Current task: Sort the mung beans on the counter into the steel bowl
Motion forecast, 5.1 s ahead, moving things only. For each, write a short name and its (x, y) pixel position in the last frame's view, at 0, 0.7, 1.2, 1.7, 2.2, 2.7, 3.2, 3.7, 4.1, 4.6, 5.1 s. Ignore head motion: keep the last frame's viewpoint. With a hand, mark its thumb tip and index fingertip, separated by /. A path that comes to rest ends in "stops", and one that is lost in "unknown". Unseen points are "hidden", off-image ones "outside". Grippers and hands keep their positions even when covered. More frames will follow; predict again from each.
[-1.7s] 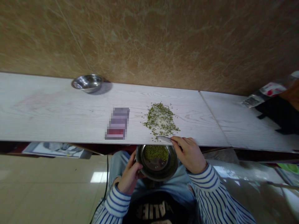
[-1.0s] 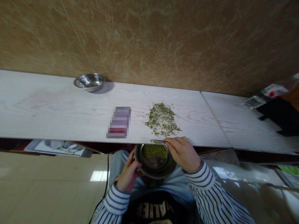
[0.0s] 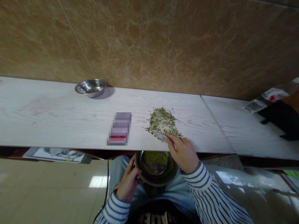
large steel bowl: (156, 167) (153, 166) (150, 166) (145, 164) (145, 163) (143, 163) (138, 165) stops
clear plastic scraper: (162, 137) (152, 129) (154, 94) (148, 101) (143, 106) (139, 112) (140, 112) (138, 116) (142, 113) (140, 113) (137, 118)
pile of mung beans and rice: (162, 123) (160, 120) (145, 125) stops
left hand: (140, 169)/(138, 154) (138, 169)/(135, 154) (135, 166)/(133, 154) (129, 164)/(127, 154) (129, 164)/(128, 152) (126, 165)/(125, 152) (120, 168)/(119, 153) stops
right hand: (169, 140)/(166, 137) (154, 131)/(154, 131) (159, 98)/(159, 97) (153, 100)/(153, 100) (147, 106)/(147, 105) (144, 112)/(144, 111) (144, 113)/(144, 111) (143, 116)/(143, 116) (145, 115)/(146, 115) (144, 114)/(144, 113) (140, 120)/(141, 120)

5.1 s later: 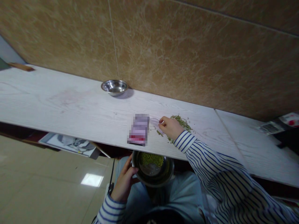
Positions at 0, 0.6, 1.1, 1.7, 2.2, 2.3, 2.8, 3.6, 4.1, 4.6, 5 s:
large steel bowl: (153, 167) (152, 168) (152, 167) (151, 167) (151, 168) (151, 167) (153, 168) (162, 172) (163, 173) (165, 174) (166, 175)
clear plastic scraper: (156, 122) (155, 127) (155, 130) (154, 131) (152, 132) (152, 133) (154, 142) (162, 139) (165, 138) stops
left hand: (137, 168)/(134, 153) (136, 167)/(133, 152) (136, 167)/(133, 153) (135, 169)/(133, 153) (135, 169)/(132, 153) (134, 169)/(132, 154) (137, 170)/(134, 154) (146, 171)/(143, 155) (147, 172)/(144, 155) (149, 172)/(145, 155) (150, 173)/(147, 156)
right hand: (160, 124)/(159, 124) (160, 129)/(159, 128) (161, 130)/(160, 130) (161, 130)/(162, 131) (159, 131)/(159, 131) (158, 131)/(159, 132) (160, 139)/(159, 139) (169, 139)/(167, 137) (172, 139)/(170, 137) stops

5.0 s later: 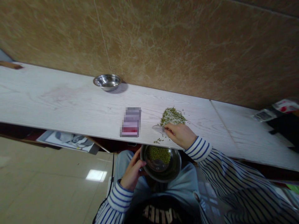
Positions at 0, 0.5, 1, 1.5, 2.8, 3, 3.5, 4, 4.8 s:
large steel bowl: (161, 163) (161, 164) (161, 163) (160, 162) (166, 166) (167, 165) (171, 165) (175, 166) (177, 167)
clear plastic scraper: (159, 129) (158, 129) (157, 129) (155, 137) (173, 138) (175, 133) (184, 125) (185, 133) (189, 142)
left hand: (145, 162)/(143, 147) (145, 162)/(143, 147) (146, 163)/(143, 147) (145, 162)/(142, 147) (151, 163)/(148, 150) (152, 162)/(149, 150) (157, 161)/(154, 150) (161, 162)/(157, 150) (162, 164)/(158, 151)
right hand: (166, 130)/(165, 130) (164, 131)/(163, 130) (163, 131)/(162, 130) (162, 137)/(160, 136) (180, 139)/(177, 137) (182, 133)/(179, 132) (191, 128)/(188, 126) (191, 138)/(188, 135) (197, 148)/(194, 145)

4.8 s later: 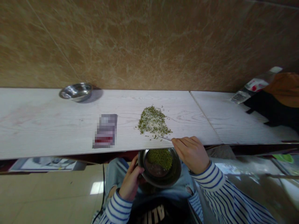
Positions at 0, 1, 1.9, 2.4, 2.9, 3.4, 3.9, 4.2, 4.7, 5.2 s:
clear plastic scraper: (167, 139) (167, 139) (167, 142) (167, 143) (165, 143) (166, 139) (165, 139) (166, 139) (164, 142) (159, 148)
right hand: (175, 144)/(172, 142) (176, 144)/(173, 141) (177, 146)/(173, 144) (177, 148)/(173, 145) (174, 147)/(171, 144) (174, 144)/(171, 142) (174, 144)/(171, 142) (174, 144)/(171, 141) (173, 145)/(170, 143) (169, 153)/(165, 150)

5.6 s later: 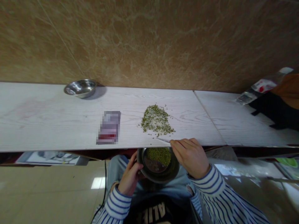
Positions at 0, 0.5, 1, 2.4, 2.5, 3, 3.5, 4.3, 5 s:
large steel bowl: (158, 164) (156, 164) (156, 164) (155, 164) (155, 164) (156, 164) (155, 164) (153, 164) (149, 163)
clear plastic scraper: (164, 141) (163, 139) (166, 137) (162, 138) (163, 138) (165, 139) (161, 138) (160, 137) (154, 136)
left hand: (142, 164)/(140, 151) (141, 164)/(138, 151) (141, 163)/(138, 151) (139, 164)/(137, 151) (139, 164)/(137, 151) (138, 164)/(137, 151) (139, 164)/(137, 152) (138, 164)/(135, 151) (133, 164)/(131, 151)
right hand: (173, 145)/(170, 143) (172, 145)/(169, 143) (175, 142)/(172, 139) (170, 142)/(167, 140) (171, 142)/(168, 140) (173, 143)/(170, 140) (170, 142)/(167, 140) (169, 140)/(166, 138) (162, 138)/(159, 136)

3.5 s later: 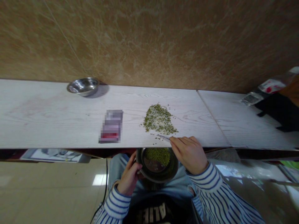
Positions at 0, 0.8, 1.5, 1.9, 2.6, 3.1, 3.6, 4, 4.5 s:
large steel bowl: (157, 164) (156, 164) (151, 164) (152, 163) (152, 163) (143, 165) (149, 167) (149, 165) (153, 166)
clear plastic scraper: (164, 138) (163, 137) (157, 136) (155, 139) (151, 137) (144, 148) (164, 146) (182, 142) (175, 134)
left hand: (141, 164)/(139, 151) (140, 164)/(137, 151) (135, 164)/(133, 150) (136, 163)/(134, 149) (136, 165)/(134, 151) (125, 168)/(124, 152) (133, 175)/(132, 157) (133, 168)/(133, 153) (137, 165)/(136, 152)
right hand: (173, 142)/(170, 141) (172, 140)/(169, 138) (165, 138)/(162, 136) (165, 141)/(161, 140) (159, 141)/(157, 138) (154, 149)/(150, 147) (175, 150)/(172, 147) (191, 147)/(189, 142) (182, 140)/(180, 135)

